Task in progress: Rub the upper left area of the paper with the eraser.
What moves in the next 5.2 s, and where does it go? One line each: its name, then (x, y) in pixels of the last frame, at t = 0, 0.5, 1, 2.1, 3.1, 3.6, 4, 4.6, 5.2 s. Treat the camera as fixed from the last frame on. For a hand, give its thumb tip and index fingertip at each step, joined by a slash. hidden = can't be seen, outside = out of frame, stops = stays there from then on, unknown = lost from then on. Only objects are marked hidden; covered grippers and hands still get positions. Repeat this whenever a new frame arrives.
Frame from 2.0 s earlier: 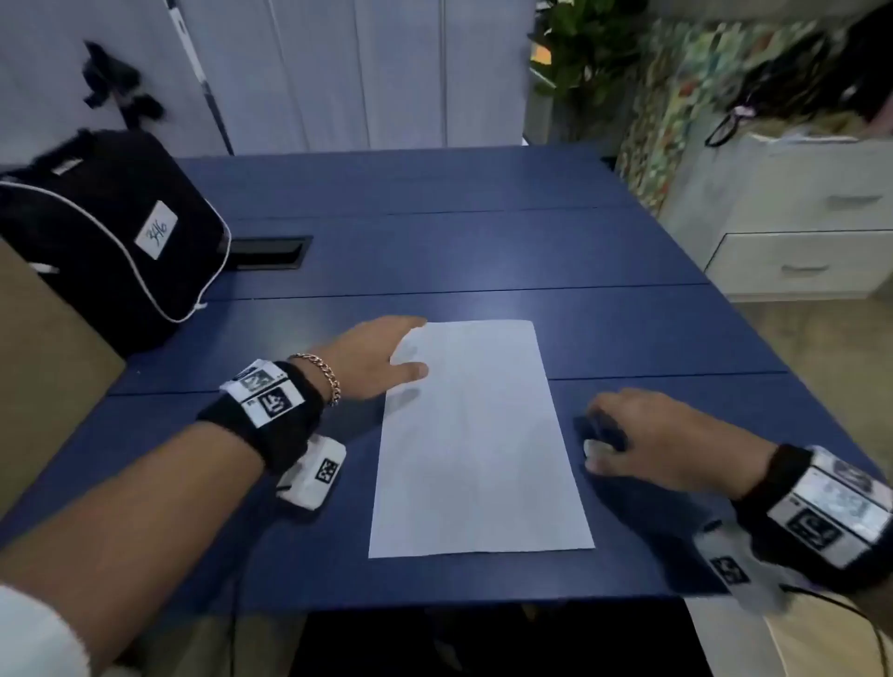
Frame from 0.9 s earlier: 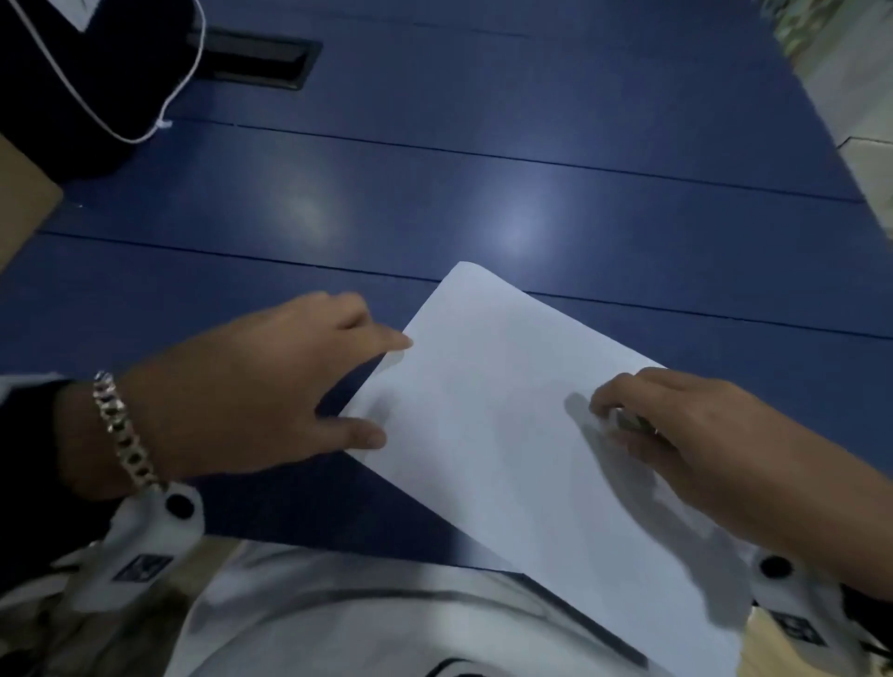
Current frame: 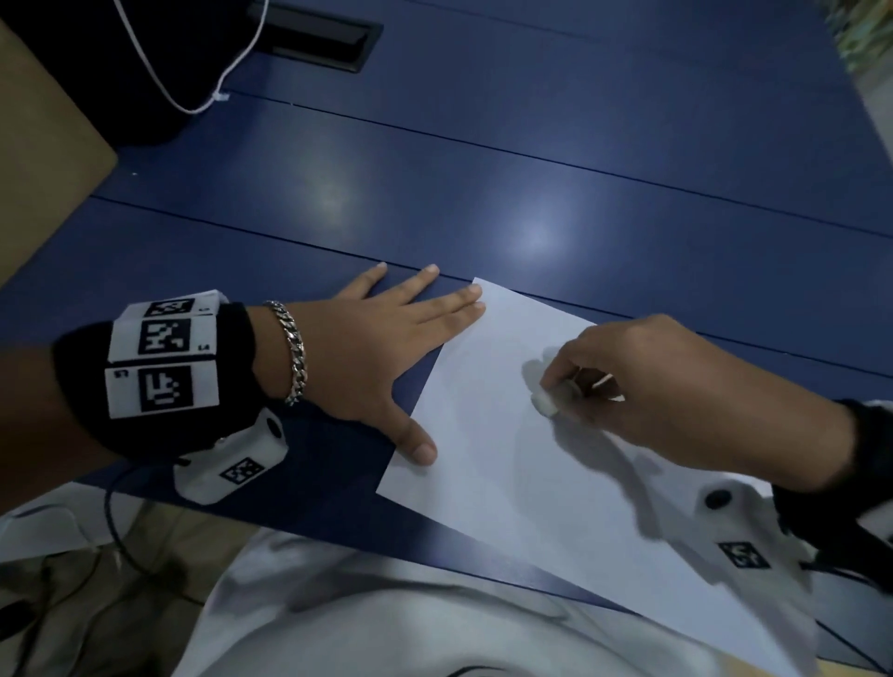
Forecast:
white sheet of paper: (579, 472) (582, 474) (583, 473) (582, 476) (583, 476) (583, 478) (572, 488) (585, 489) (581, 484)
small white eraser: (546, 402) (484, 384) (489, 342) (470, 338) (490, 338) (477, 392) (601, 398) (506, 368) (468, 388)
left hand: (437, 459)/(475, 301) (432, 460)/(479, 293) (431, 464)/(480, 292) (429, 463)/(480, 295) (431, 464)/(480, 293) (430, 462)/(481, 293) (414, 436)/(477, 277) (406, 451)/(496, 295) (405, 451)/(497, 293)
right hand: (576, 404)/(554, 403) (501, 392)/(489, 382) (508, 348)/(505, 347) (492, 343)/(492, 349) (507, 339)/(507, 345) (504, 400)/(502, 402) (614, 410)/(613, 405) (520, 376)/(512, 362) (496, 390)/(504, 397)

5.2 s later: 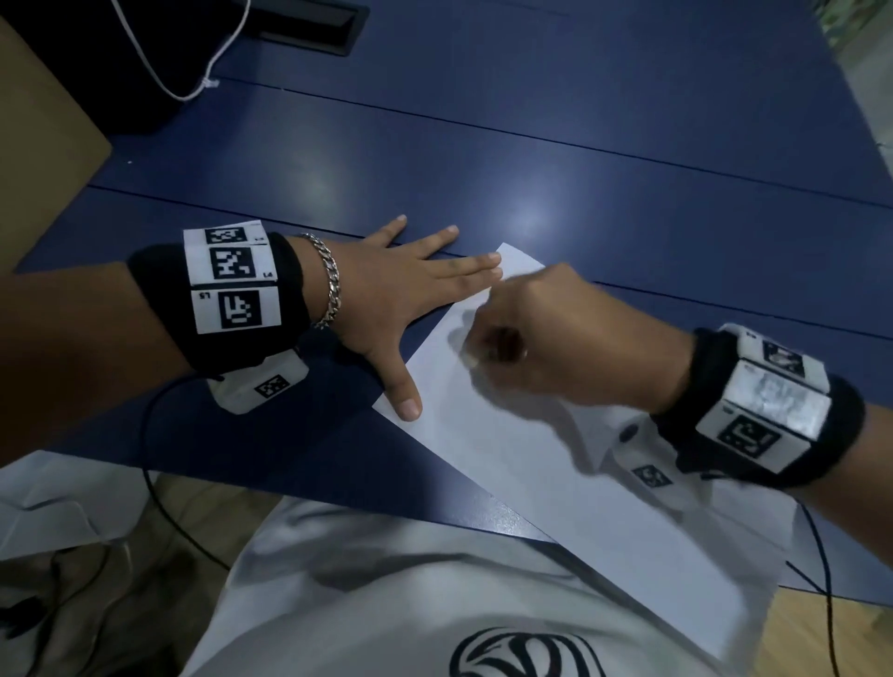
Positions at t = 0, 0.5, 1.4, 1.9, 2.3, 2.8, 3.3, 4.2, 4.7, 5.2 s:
white sheet of paper: (580, 444) (581, 446) (581, 451) (582, 440) (578, 443) (580, 451) (595, 404) (642, 443) stops
small white eraser: (470, 357) (489, 347) (489, 415) (466, 304) (459, 308) (455, 395) (620, 424) (531, 341) (511, 309) (511, 378)
left hand: (413, 420)/(494, 268) (413, 420)/(492, 269) (412, 420)/(491, 269) (414, 415)/(488, 262) (413, 414)/(481, 266) (412, 418)/(483, 263) (439, 336)/(494, 220) (466, 386)/(533, 271) (472, 389)/(540, 271) (467, 389)/(532, 269)
right hand: (498, 358)/(504, 365) (511, 355)/(512, 359) (506, 428)/(504, 424) (481, 303)/(476, 308) (485, 316)/(487, 328) (475, 404)/(481, 402) (631, 449)/(631, 440) (550, 347)/(546, 348) (533, 317)/(535, 327) (541, 385)/(547, 392)

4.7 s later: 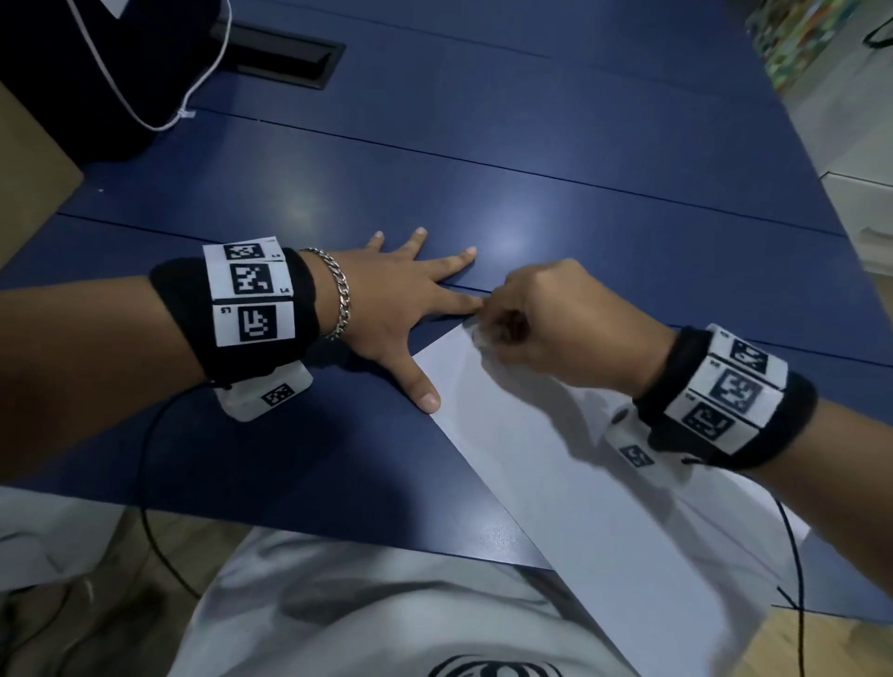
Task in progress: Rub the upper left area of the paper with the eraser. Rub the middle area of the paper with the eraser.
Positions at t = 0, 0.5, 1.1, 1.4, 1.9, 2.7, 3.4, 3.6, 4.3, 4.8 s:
white sheet of paper: (603, 461) (604, 463) (605, 466) (607, 469) (605, 469) (596, 470) (588, 457) (590, 432) (595, 395) (617, 403)
small white eraser: (479, 334) (479, 402) (496, 356) (507, 338) (492, 412) (480, 341) (601, 345) (643, 453) (688, 434) (647, 441)
left hand: (440, 413)/(506, 296) (437, 413)/(499, 295) (465, 441)/(520, 301) (465, 444)/(519, 296) (464, 444)/(515, 298) (467, 445)/(510, 302) (470, 445)/(504, 292) (495, 404)/(485, 286) (432, 398)/(474, 357) (489, 453)/(509, 400)
right hand: (499, 341)/(502, 351) (507, 408)/(514, 414) (520, 370)/(526, 376) (525, 343)/(535, 354) (520, 417)/(534, 421) (501, 348)/(505, 359) (606, 362)/(597, 348) (647, 475)/(637, 467) (692, 448)/(682, 439) (650, 444)/(641, 437)

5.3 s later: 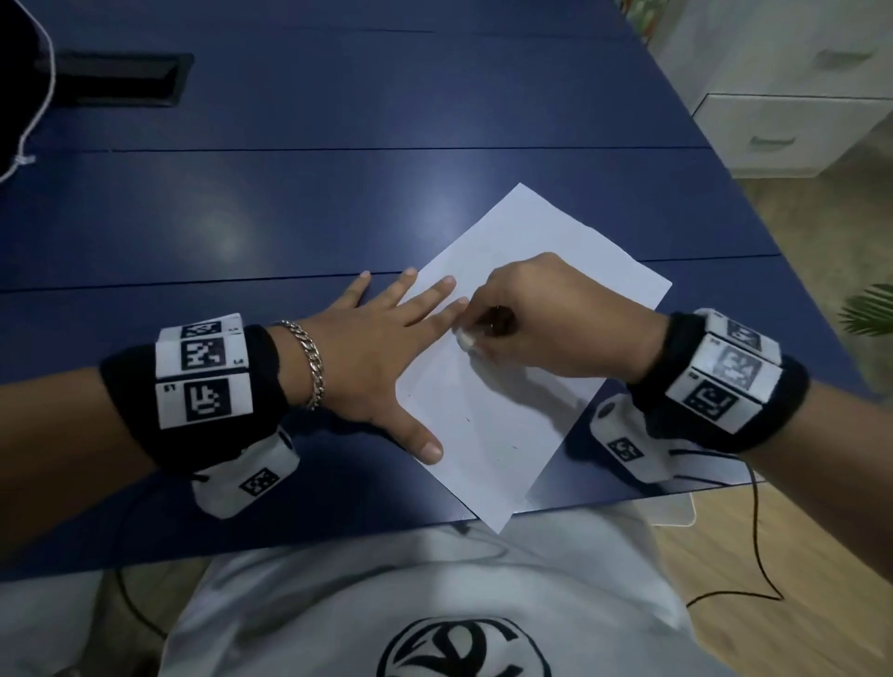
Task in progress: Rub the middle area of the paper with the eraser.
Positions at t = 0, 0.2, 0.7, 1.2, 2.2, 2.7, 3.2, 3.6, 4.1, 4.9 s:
white sheet of paper: (505, 342) (507, 343) (506, 342) (504, 344) (497, 349) (498, 346) (496, 347) (495, 347) (492, 344) (482, 335)
small white eraser: (467, 338) (456, 405) (463, 398) (475, 324) (489, 357) (468, 323) (452, 387) (455, 397) (480, 348) (524, 385)
left hand: (436, 461)/(464, 297) (437, 459)/(461, 299) (438, 461)/(460, 295) (436, 458)/(461, 294) (437, 442)/(469, 286) (437, 443)/(471, 285) (437, 443)/(469, 286) (438, 444)/(470, 285) (441, 442)/(469, 282) (453, 417)/(474, 290)
right hand: (478, 335)/(472, 336) (475, 405)/(487, 412) (479, 404)/(478, 401) (478, 322)/(481, 324) (497, 364)/(486, 356) (482, 337)/(490, 339) (474, 387)/(476, 393) (475, 400)/(480, 405) (490, 356)/(496, 355) (532, 389)/(533, 388)

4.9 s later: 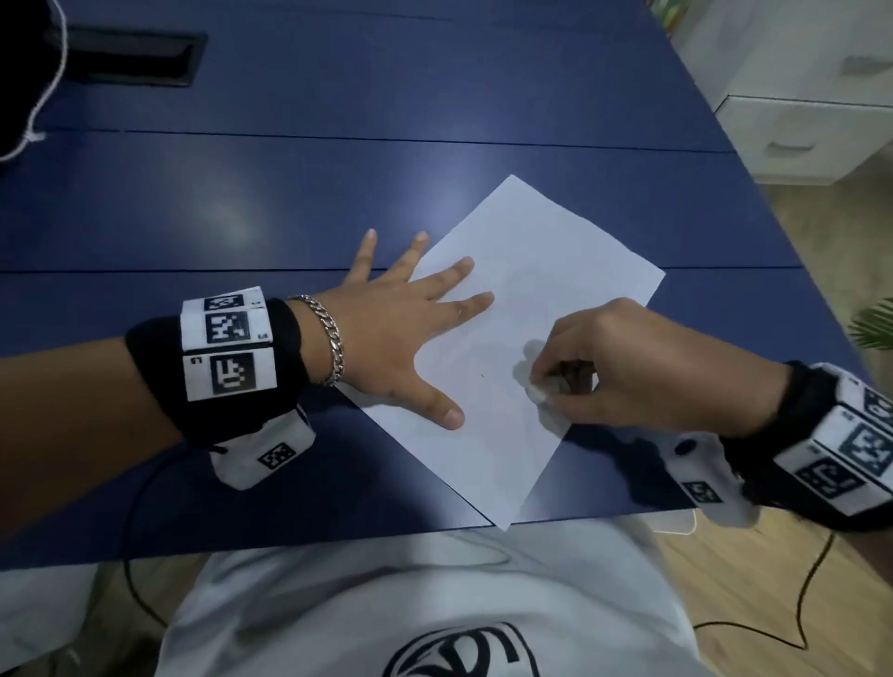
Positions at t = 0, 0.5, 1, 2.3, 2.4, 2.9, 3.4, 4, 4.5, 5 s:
white sheet of paper: (497, 338) (496, 338) (497, 337) (501, 349) (504, 350) (494, 343) (477, 339) (473, 339) (475, 338) (474, 351)
small white eraser: (539, 392) (458, 382) (495, 357) (598, 421) (603, 410) (574, 401) (570, 371) (547, 407) (527, 432) (591, 435)
left hand: (464, 421)/(490, 291) (453, 440)/(493, 296) (456, 438)/(488, 288) (389, 380)/(427, 290) (393, 394)/(427, 300) (443, 462)/(506, 340) (465, 466)/(543, 336) (462, 474)/(545, 329) (462, 473)/(546, 329) (439, 441)/(501, 289)
right hand: (547, 397)/(548, 395) (480, 375)/(491, 386) (506, 368)/(514, 369) (610, 425)/(594, 419) (610, 415)/(593, 403) (581, 411)/(568, 401) (582, 383)/(570, 372) (555, 412)/(552, 423) (540, 443)/(533, 447) (597, 450)/(589, 444)

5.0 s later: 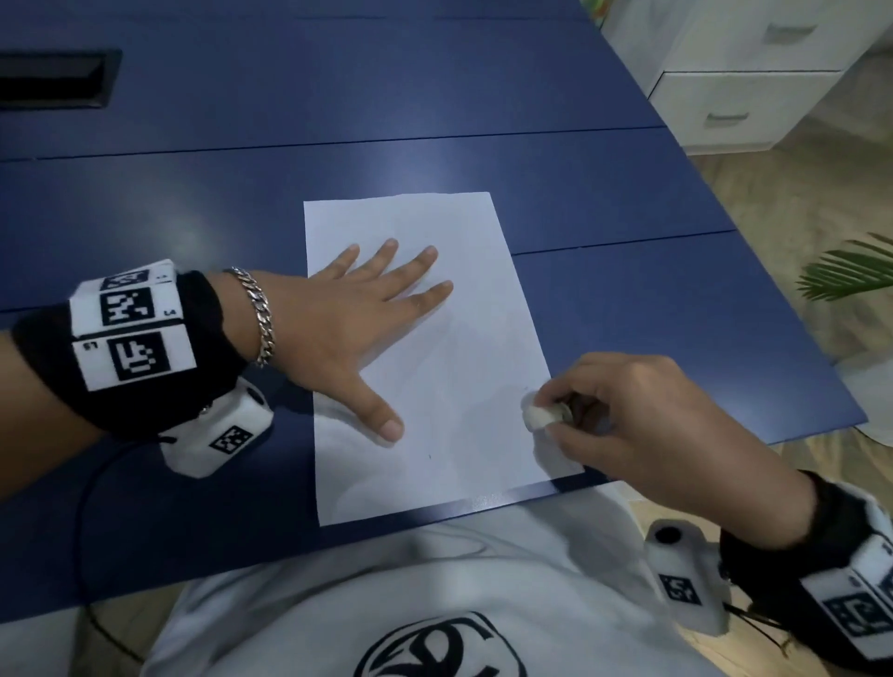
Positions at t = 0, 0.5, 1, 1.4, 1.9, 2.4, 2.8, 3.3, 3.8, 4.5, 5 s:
small white eraser: (543, 415) (493, 371) (498, 348) (506, 371) (593, 405) (523, 382) (514, 411) (535, 388) (476, 389) (485, 394) (520, 348)
left hand: (395, 440)/(445, 281) (467, 462)/(496, 303) (464, 467)/(496, 303) (464, 467)/(496, 305) (423, 473)/(479, 304) (474, 489)/(502, 317) (472, 490)/(483, 295) (454, 444)/(476, 280) (456, 460)/(486, 295) stops
right hand: (550, 428)/(541, 423) (508, 375)/(508, 383) (517, 351)/(512, 360) (518, 377)/(524, 385) (598, 418)/(589, 402) (530, 390)/(530, 395) (524, 418)/(523, 419) (542, 394)/(532, 390) (490, 395)/(502, 406) (505, 403)/(509, 414) (522, 359)/(494, 339)

